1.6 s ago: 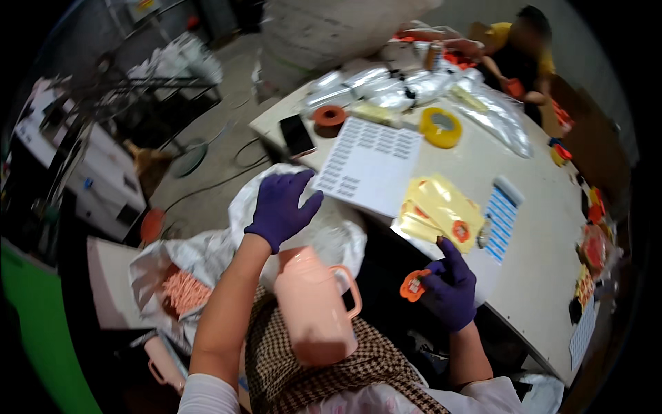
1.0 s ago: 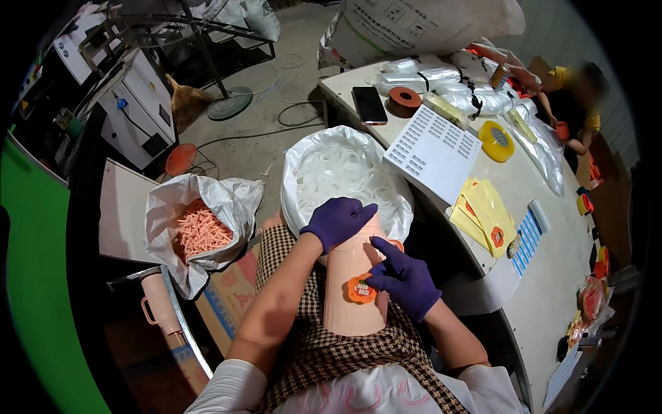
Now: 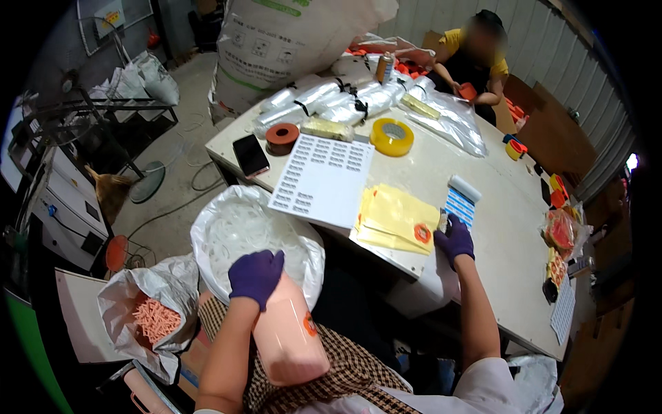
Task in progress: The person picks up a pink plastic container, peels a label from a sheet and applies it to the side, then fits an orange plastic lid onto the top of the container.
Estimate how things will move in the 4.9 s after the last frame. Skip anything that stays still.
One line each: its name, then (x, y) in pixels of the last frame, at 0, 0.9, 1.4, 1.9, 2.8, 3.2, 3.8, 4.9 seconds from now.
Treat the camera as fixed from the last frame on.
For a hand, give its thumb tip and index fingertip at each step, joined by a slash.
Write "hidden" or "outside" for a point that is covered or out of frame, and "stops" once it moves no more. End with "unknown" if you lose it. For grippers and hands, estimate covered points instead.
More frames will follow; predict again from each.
orange flower sticker: (310, 324) (304, 329) (304, 329) (283, 331) hidden hidden hidden hidden
small craft knife: (443, 220) (315, 211) (305, 200) (338, 169) (299, 316) (298, 314) (351, 178) hidden
left hand: (282, 254)/(270, 267) (297, 223)/(301, 210) (294, 223)/(297, 212) (232, 277)/(237, 265) (289, 253)/(284, 263) (298, 254)/(292, 263) (283, 333)/(278, 267) (168, 410)/(167, 408)
right hand: (438, 232)/(451, 215) (322, 216)/(322, 207) (312, 209)/(312, 196) (340, 179)/(334, 172) (323, 325)/(297, 317) (328, 323)/(299, 313) (351, 205)/(354, 179) (314, 313)/(292, 302)

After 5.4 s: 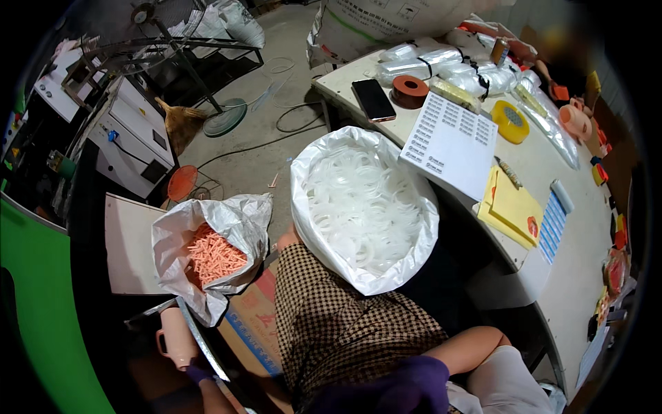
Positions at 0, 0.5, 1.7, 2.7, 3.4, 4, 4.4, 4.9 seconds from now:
pink plastic jug: (178, 336) (180, 356) (240, 315) (234, 338) (261, 309) (371, 267) (378, 263) (376, 266)
left hand: (184, 359)/(189, 357) (189, 352)/(173, 353) (272, 309)/(260, 298) (281, 326)/(250, 309) (325, 322)/(297, 295) (356, 357)/(356, 349) (363, 335)/(366, 334) (350, 317)/(372, 315)
right hand: outside outside (291, 329)/(268, 321) (357, 280)/(360, 266) (305, 330)/(299, 326) (535, 251)/(542, 241) (533, 259)/(544, 244) (535, 257)/(540, 254)

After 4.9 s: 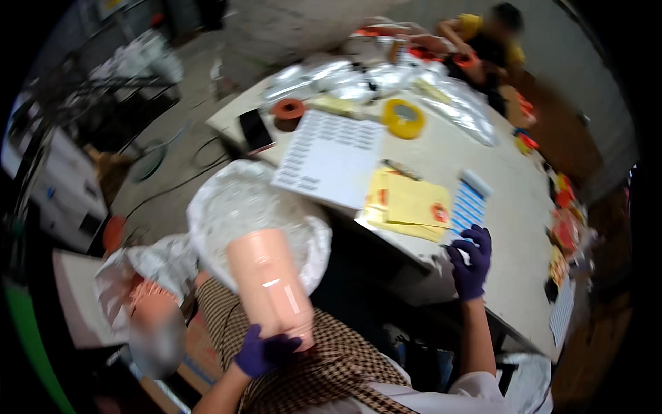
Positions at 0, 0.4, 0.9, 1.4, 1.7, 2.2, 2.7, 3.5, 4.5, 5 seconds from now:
pink plastic jug: (270, 290) (277, 293) (261, 300) (280, 300) (283, 350) (283, 350) (283, 350) (283, 350) (283, 350) (313, 302)
orange flower sticker: (440, 212) (440, 212) (440, 212) (440, 212) (444, 212) (368, 289) (329, 311) (329, 304) (324, 303) (322, 302)
yellow sticker backing sheet: (418, 202) (418, 202) (418, 202) (418, 202) (421, 208) (321, 291) (285, 311) (173, 283) (269, 298) hidden
small blue label: hidden (267, 250) (294, 238) hidden hidden hidden hidden hidden hidden hidden
left hand: (269, 337)/(289, 333) (289, 352)/(301, 337) (228, 357)/(215, 333) (256, 248)/(268, 237) (237, 256)/(242, 237) (333, 270)/(330, 216) (303, 266)/(316, 229) (138, 272)/(135, 252) (222, 290)/(214, 254) (281, 276)/(272, 237)
right hand: (450, 251)/(455, 247) (274, 243)/(278, 239) (299, 236)/(302, 212) (439, 217)/(454, 191) (440, 219)/(460, 188) (371, 289)/(398, 230) (334, 310)/(328, 272) (338, 295)/(336, 276) (338, 298)/(350, 254) (402, 273)/(401, 260)

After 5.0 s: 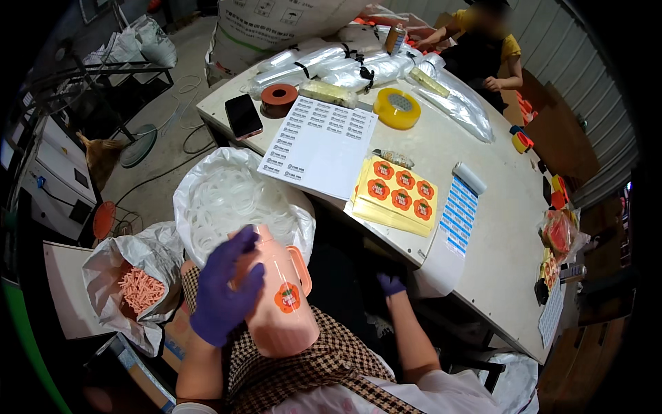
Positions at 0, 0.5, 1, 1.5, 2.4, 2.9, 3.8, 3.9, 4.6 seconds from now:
pink plastic jug: (277, 298) (261, 300) (272, 302) (280, 295) (280, 295) (269, 303) (262, 310) (277, 315) (409, 244)
orange flower sticker: (288, 298) (281, 304) hidden hidden hidden hidden hidden hidden (443, 256)
small craft knife: (394, 158) (394, 158) (377, 139) (299, 186) (284, 174) (301, 251) (311, 257) (370, 234) (468, 249)
white label sheet: (320, 146) (320, 146) (320, 146) (320, 146) (299, 141) (367, 173) stops
small black-text label: hidden hidden hidden hidden hidden (295, 250) (263, 290) (265, 296) hidden
left hand: (244, 272)/(233, 233) (224, 239)/(236, 227) (263, 240)/(254, 243) (271, 193)/(279, 181) (271, 196)/(279, 184) (256, 247)/(265, 236) (258, 296)/(257, 241) (255, 297)/(253, 240) (236, 252)/(233, 235)
right hand: (374, 262)/(372, 248) (370, 261)/(367, 247) (381, 151)/(379, 139) (305, 191)/(304, 183) (294, 183)/(292, 173) (315, 271)/(302, 252) (342, 274)/(310, 260) (379, 254)/(369, 229) (406, 214)/(373, 204)

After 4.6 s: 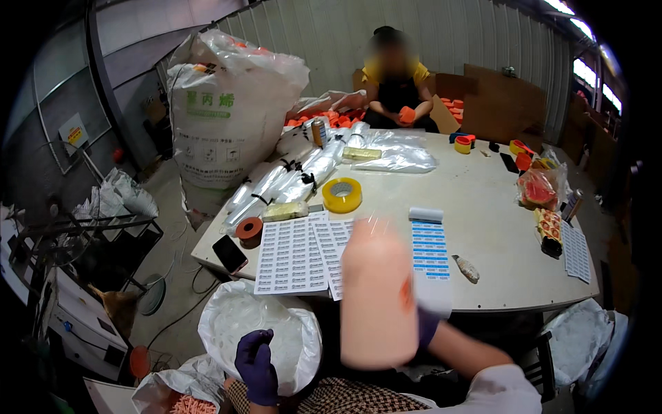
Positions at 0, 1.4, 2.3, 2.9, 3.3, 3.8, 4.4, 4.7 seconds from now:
pink plastic jug: (379, 295) (379, 100) stops
orange flower sticker: (407, 293) (412, 113) (412, 113) hidden hidden hidden hidden hidden
white label sheet: (332, 248) (294, 251) (303, 252) stops
left hand: (273, 343)/(268, 332) (348, 381)/(350, 374) (345, 385)/(346, 372) (354, 378)/(353, 371) (348, 381)/(349, 369) stops
right hand: (395, 271)/(370, 275) (282, 295)/(277, 275) (322, 367)/(313, 362) (328, 362)/(323, 359) (324, 365)/(317, 361) stops

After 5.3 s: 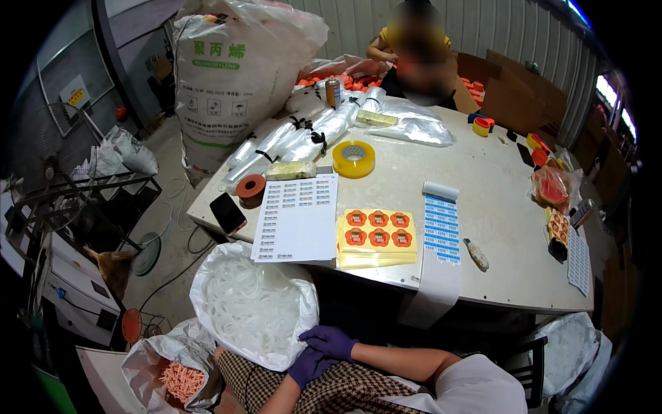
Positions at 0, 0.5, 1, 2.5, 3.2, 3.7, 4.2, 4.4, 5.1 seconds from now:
reddish-brown tape roll: (251, 189) (251, 189) (251, 189) (251, 189) (270, 185) (245, 195) stops
left hand: (331, 361)/(335, 349) (332, 360)/(336, 351) (326, 351)/(335, 346) (266, 237)/(263, 218) (262, 195)/(260, 186) (269, 209)/(258, 193) outside outside outside
right hand: (309, 343)/(301, 338) (310, 343)/(302, 338) (369, 283)/(388, 230) (310, 268)/(301, 236) (307, 268)/(302, 236) (322, 259)/(304, 228) unknown

